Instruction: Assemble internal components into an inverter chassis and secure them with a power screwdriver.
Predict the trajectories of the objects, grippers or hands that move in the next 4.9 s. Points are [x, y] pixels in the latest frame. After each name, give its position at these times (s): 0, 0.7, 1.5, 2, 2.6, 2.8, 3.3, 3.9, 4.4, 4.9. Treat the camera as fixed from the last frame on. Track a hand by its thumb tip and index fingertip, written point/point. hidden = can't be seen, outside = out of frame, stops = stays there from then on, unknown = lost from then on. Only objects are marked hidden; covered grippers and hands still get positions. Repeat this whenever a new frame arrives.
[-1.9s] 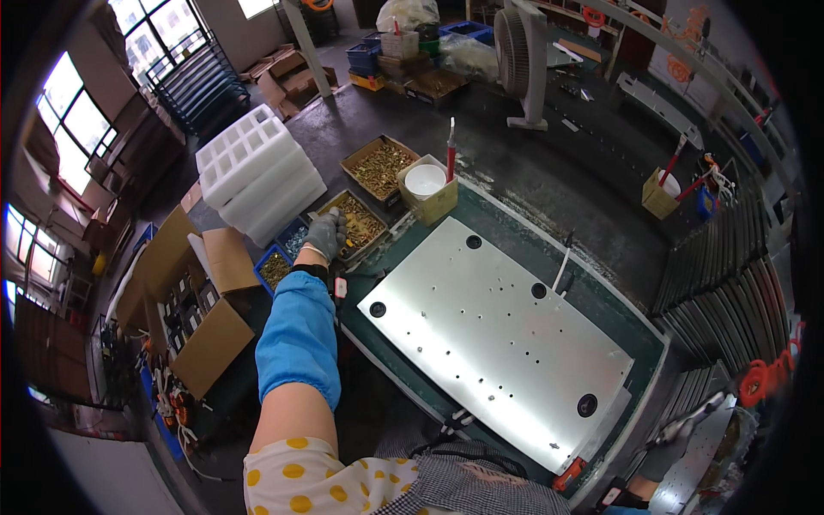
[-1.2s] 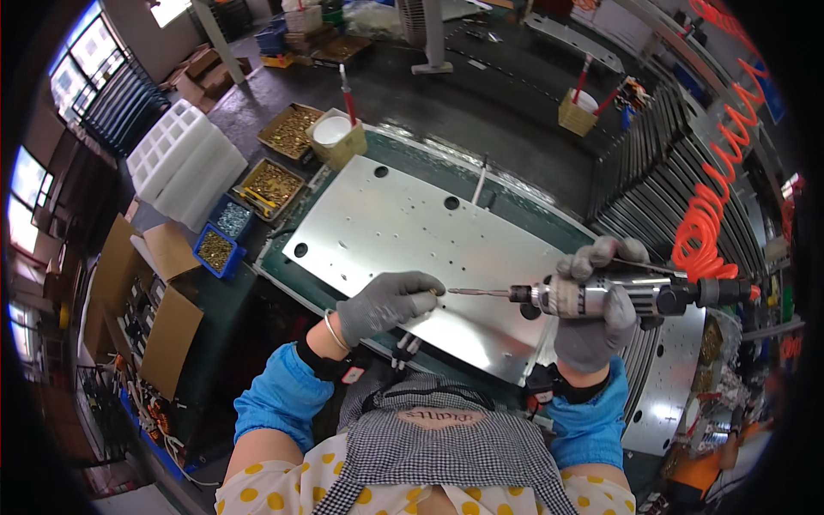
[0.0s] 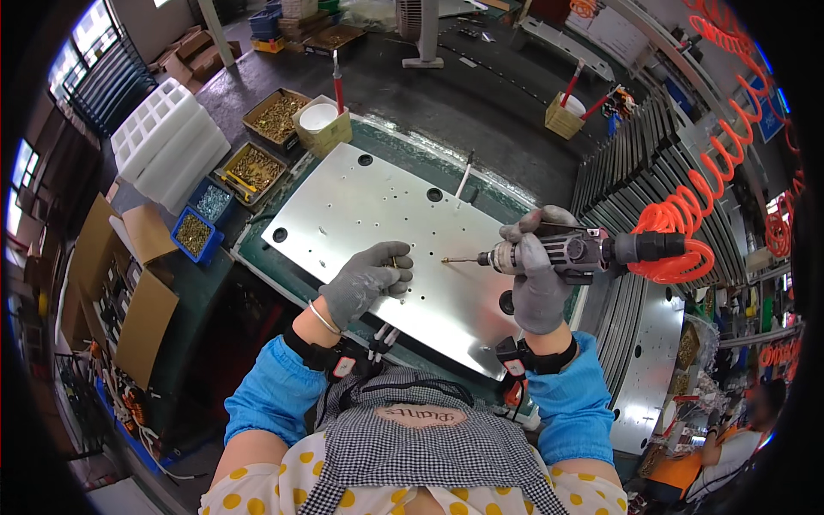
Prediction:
pneumatic screwdriver: [560, 254] [520, 192] [569, 254] [563, 241] [558, 232] [535, 236] [489, 192] [566, 232] [560, 243] [544, 268]
brass screw: hidden hidden [420, 261] [422, 254] [434, 250] [429, 249] [426, 257] stops
brass screw: hidden hidden hidden hidden hidden hidden hidden [428, 263] [418, 280] [425, 295]
left hand: [399, 274]/[407, 252] [407, 265]/[410, 263] [402, 252]/[417, 261] [403, 243]/[418, 264] [441, 265]/[435, 254] [433, 279]/[427, 249] [418, 273]/[422, 263] [419, 274]/[425, 266] [413, 294]/[407, 262] [380, 303]/[390, 312]
right hand: [525, 239]/[547, 208] [471, 200]/[480, 165] [564, 239]/[576, 196] [562, 224]/[570, 192] [535, 217]/[554, 189] [499, 220]/[524, 190] [437, 204]/[451, 172] [546, 219]/[561, 177] [544, 228]/[554, 198] [513, 261]/[527, 224]

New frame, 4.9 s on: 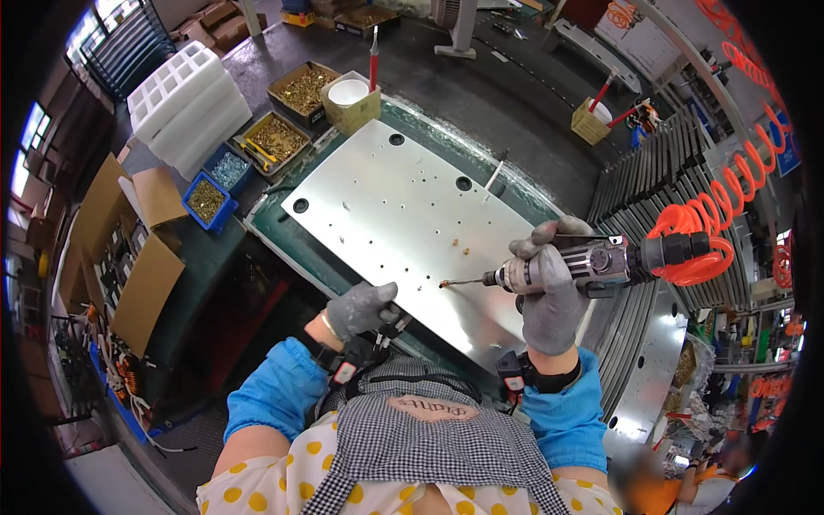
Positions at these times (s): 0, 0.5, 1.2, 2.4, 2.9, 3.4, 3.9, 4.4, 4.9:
pneumatic screwdriver: [575, 267] [574, 270] [525, 266] [575, 296] [591, 279] [558, 272] [496, 222] [496, 238] [498, 239]
left hand: [398, 287]/[406, 297] [402, 288]/[408, 300] [402, 296]/[410, 305] [398, 274]/[426, 293] [414, 257]/[437, 287] [401, 292]/[414, 297] [409, 289]/[427, 289] [250, 179]/[242, 177] [239, 165]/[239, 168]
right hand: [548, 257]/[563, 221] [542, 259]/[562, 223] [459, 274]/[476, 230] [561, 285]/[580, 234] [584, 263]/[605, 224] [517, 258]/[542, 218] [432, 242]/[447, 201] [447, 257]/[460, 208] [450, 263]/[470, 207]

